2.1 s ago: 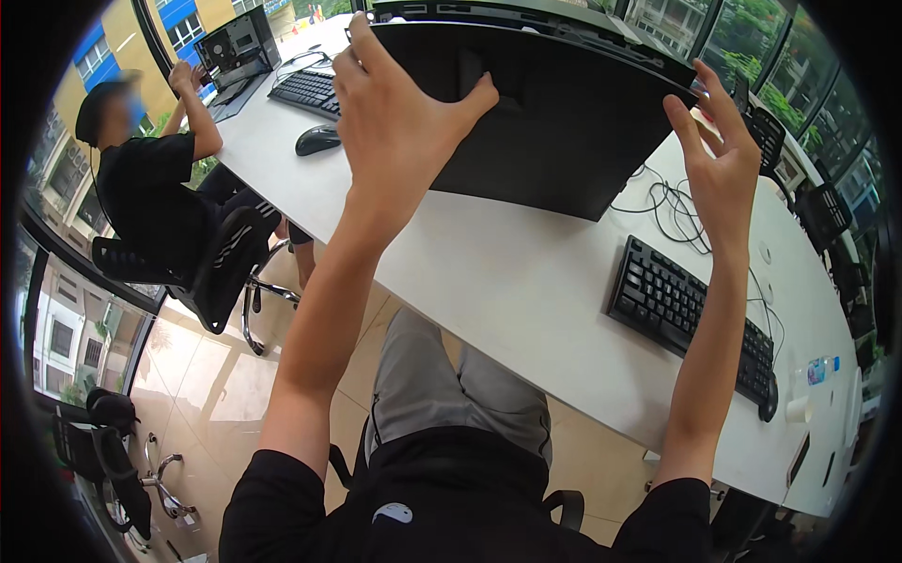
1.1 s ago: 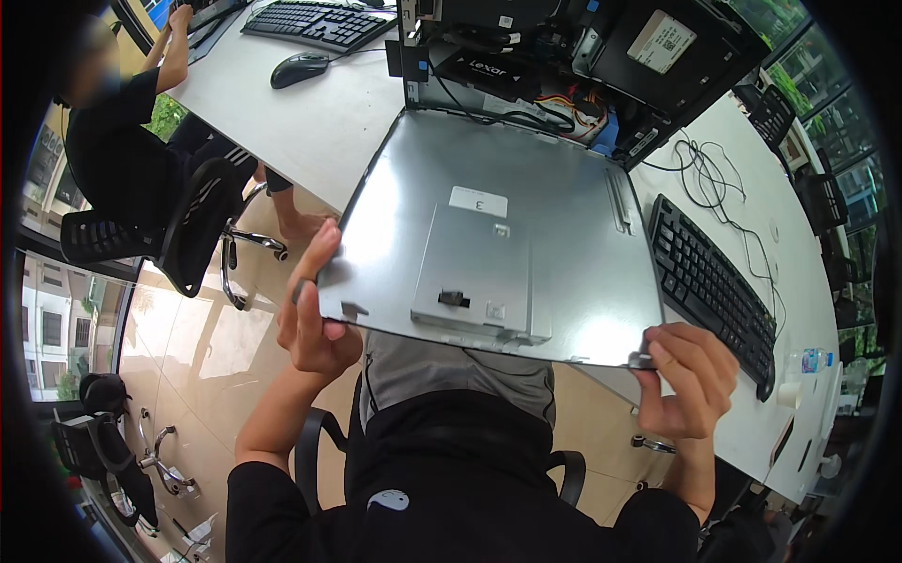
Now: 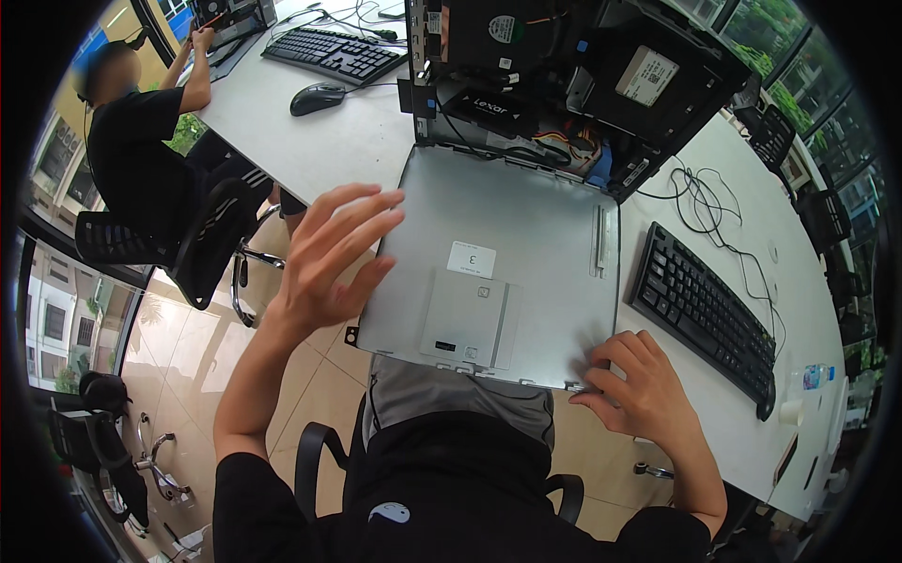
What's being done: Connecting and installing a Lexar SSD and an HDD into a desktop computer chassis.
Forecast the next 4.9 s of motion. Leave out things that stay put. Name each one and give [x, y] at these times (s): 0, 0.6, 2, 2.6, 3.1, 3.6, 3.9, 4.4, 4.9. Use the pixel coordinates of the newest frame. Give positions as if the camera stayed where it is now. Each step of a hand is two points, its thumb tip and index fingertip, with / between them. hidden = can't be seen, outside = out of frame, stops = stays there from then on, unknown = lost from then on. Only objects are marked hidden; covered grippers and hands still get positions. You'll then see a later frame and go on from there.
black Lexar SSD: [490, 110] [490, 115] [495, 198] [433, 191] [431, 211] [446, 210] [450, 218] stops
multicolored SATA power cable: [552, 142] [552, 142] [560, 177] [596, 155] [554, 174] stops
black SATA data cable: [465, 144] hidden [460, 165] [486, 171] stops
left hand: [395, 255]/[400, 211] [474, 135]/[493, 114] [468, 218]/[501, 209] [404, 203]/[439, 193] [411, 227]/[438, 222] [436, 259]/[459, 223] [492, 162]/[500, 94] [627, 81]/[578, 24] [612, 73]/[578, 36]
right hand: [580, 401]/[597, 383] [581, 375]/[594, 358] [558, 207]/[552, 190] [605, 169]/[605, 158] [556, 203]/[557, 191] [627, 162]/[625, 156] [752, 102]/[748, 86] [712, 93]/[719, 95] [712, 99]/[713, 104]

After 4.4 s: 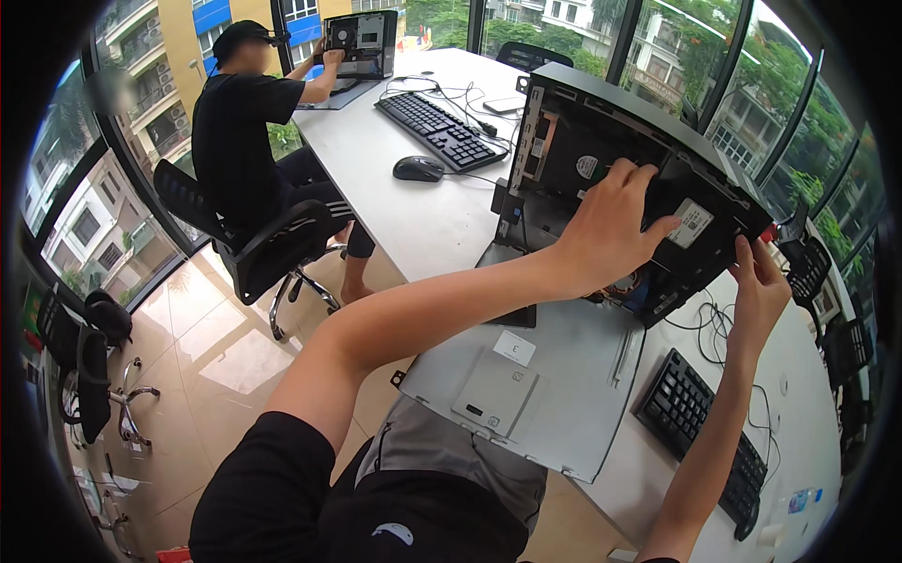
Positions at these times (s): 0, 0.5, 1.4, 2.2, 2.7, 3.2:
black drive in caddy with white label and blue tab: [688, 224] [684, 224] [638, 256] [581, 357] stops
left hand: [672, 225]/[645, 169] [663, 215]/[644, 178] [619, 235]/[596, 210] [566, 321]/[548, 292] [504, 158]/[500, 151] [487, 181]/[493, 182]
right hand: [742, 236]/[751, 237] [742, 241]/[744, 245] [767, 230]/[762, 223] [748, 219]/[769, 204] [753, 183]/[749, 166] [749, 169]/[743, 154]

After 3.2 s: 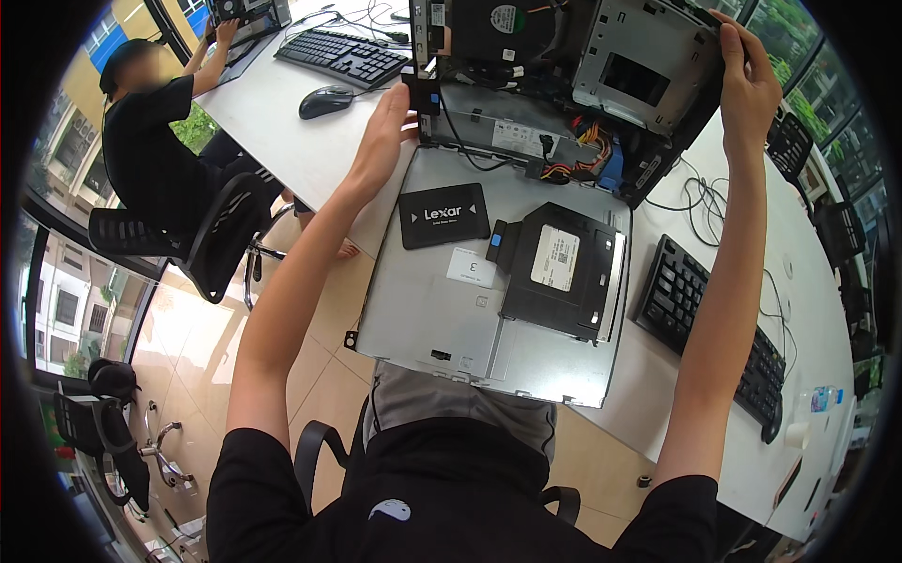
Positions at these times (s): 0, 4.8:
left hand: [403, 85]/[418, 86] [577, 250]/[607, 163]

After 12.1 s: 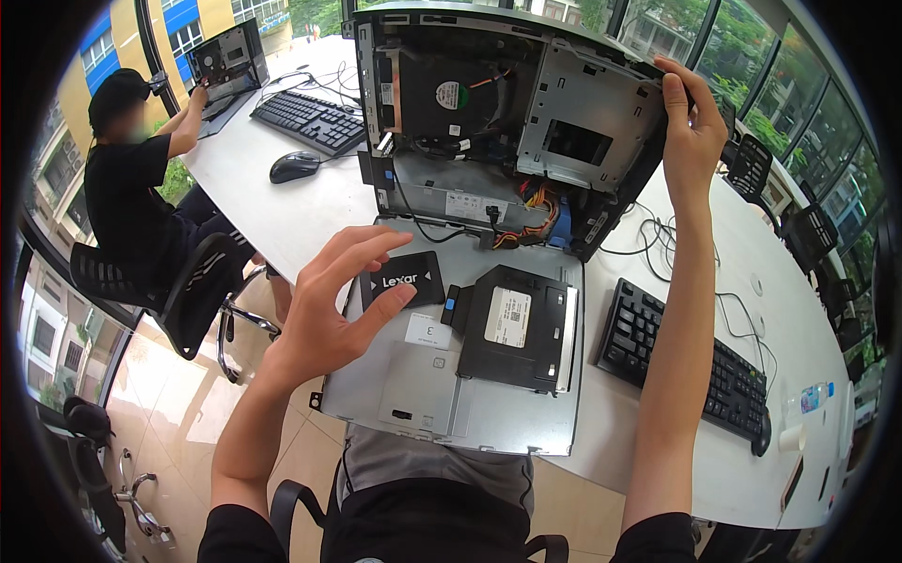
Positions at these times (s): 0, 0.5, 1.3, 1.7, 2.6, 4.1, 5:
black Lexar SSD: [402, 280] [402, 280] [404, 280] [409, 265] [402, 260] [397, 250] [423, 252]
multicolored SATA power cable: [507, 238] [507, 238] [507, 238] [519, 215] [518, 255] [512, 247] [490, 250]
left hand: [407, 292]/[409, 236] [396, 300]/[407, 250] [403, 309]/[404, 250] [410, 294]/[408, 235] [394, 295]/[396, 229] [398, 280]/[402, 213] [420, 286]/[428, 222]
right hand: [667, 72]/[655, 61] [669, 77]/[658, 63] [629, 76]/[620, 60] [487, 266]/[492, 264] [538, 269]/[529, 265] [514, 264]/[509, 235] [502, 254]/[479, 236]

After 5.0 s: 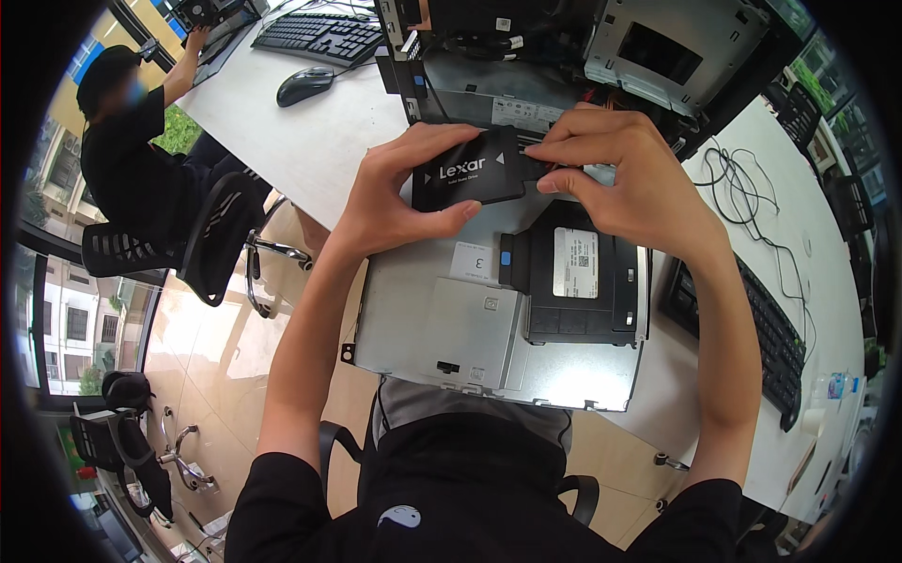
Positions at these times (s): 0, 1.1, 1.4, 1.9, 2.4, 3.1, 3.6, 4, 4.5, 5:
multicolored SATA power cable: [550, 167] [549, 171] [551, 168] [550, 168] [549, 170] [548, 167] [548, 173] [546, 174] [569, 156] [603, 92]
left hand: [463, 208]/[470, 132] [464, 216]/[473, 133] [468, 212]/[471, 130] [466, 213]/[471, 130] [474, 211]/[474, 131] [474, 209]/[474, 125] [467, 214]/[472, 123] [465, 214]/[472, 124] [466, 212]/[471, 120] [465, 207]/[462, 115]
right hand: [566, 173]/[537, 150] [558, 180]/[538, 157] [554, 178]/[538, 156] [553, 181]/[537, 156] [550, 182]/[535, 154] [552, 180]/[534, 153] [549, 188]/[533, 157] [547, 190]/[533, 160] [556, 173]/[552, 140] [598, 101]/[590, 70]

